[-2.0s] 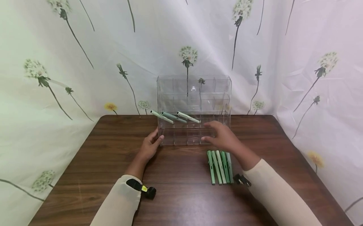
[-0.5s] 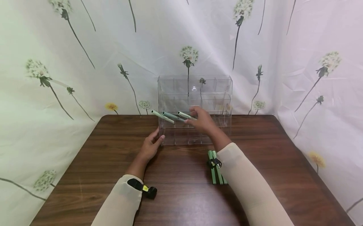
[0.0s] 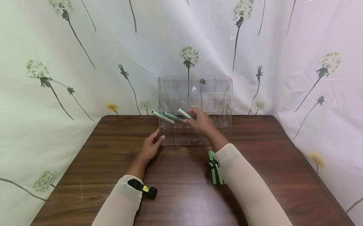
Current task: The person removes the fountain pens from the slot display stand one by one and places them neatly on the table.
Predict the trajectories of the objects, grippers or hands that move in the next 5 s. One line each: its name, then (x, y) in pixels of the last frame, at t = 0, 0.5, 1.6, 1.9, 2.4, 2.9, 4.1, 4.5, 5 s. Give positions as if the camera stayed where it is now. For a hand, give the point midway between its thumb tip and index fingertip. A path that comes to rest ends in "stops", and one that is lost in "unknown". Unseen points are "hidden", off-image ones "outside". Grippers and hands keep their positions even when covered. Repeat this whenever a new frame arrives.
pale mint-white fountain pen: (187, 116) (187, 117) (188, 114) (188, 110) (193, 107) (195, 120) (202, 129) (202, 133) (204, 140)
right hand: (178, 117) (179, 118) (179, 115) (181, 112) (184, 104) (188, 106) (188, 117) (188, 120) (191, 126)

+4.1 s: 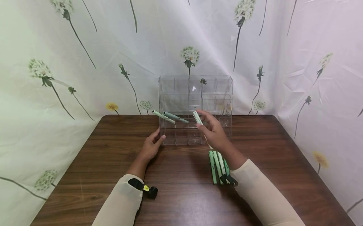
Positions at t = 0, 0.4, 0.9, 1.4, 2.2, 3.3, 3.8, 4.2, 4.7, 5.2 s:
pale mint-white fountain pen: (203, 129) (203, 133) (204, 140) (205, 149) (208, 153) (209, 161) (208, 162) (208, 163) (208, 164) (208, 166)
right hand: (189, 117) (189, 120) (192, 126) (192, 136) (195, 141) (197, 149) (197, 151) (197, 151) (197, 153) (196, 154)

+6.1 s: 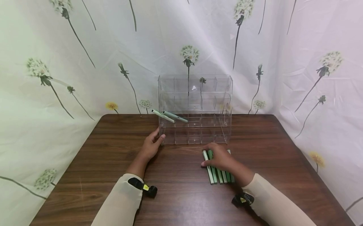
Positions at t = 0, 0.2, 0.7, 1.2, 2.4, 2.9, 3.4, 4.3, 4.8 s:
right hand: (195, 155) (194, 156) (194, 156) (193, 155) (179, 122) (173, 118) (167, 115) (164, 115) (164, 117)

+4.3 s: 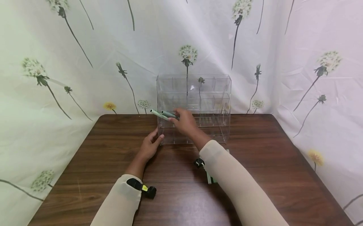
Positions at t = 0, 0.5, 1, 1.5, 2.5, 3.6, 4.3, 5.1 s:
grey-blue fountain pen: (172, 116) (171, 115) (171, 116) (173, 111) (176, 109) (187, 132) (188, 141) (193, 148)
right hand: (163, 115) (163, 117) (163, 117) (164, 112) (168, 106) (177, 117) (179, 129) (182, 137)

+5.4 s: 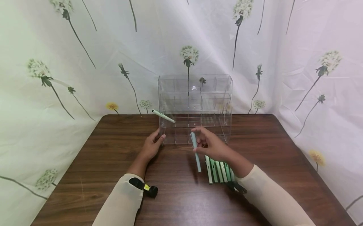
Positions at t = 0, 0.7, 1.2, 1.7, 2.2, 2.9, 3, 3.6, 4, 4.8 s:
grey-blue fountain pen: (196, 153) (202, 156) (202, 160) (202, 163) (203, 164) stops
right hand: (184, 141) (192, 146) (193, 150) (192, 152) (193, 154) (193, 154) (193, 154) (192, 155) stops

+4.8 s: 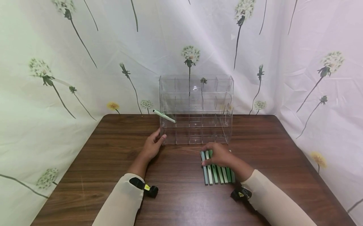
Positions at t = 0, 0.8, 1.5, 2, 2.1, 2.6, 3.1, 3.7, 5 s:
right hand: (194, 157) (193, 156) (191, 147) (183, 136) (182, 132) (171, 119) (162, 114) (158, 111) (156, 111)

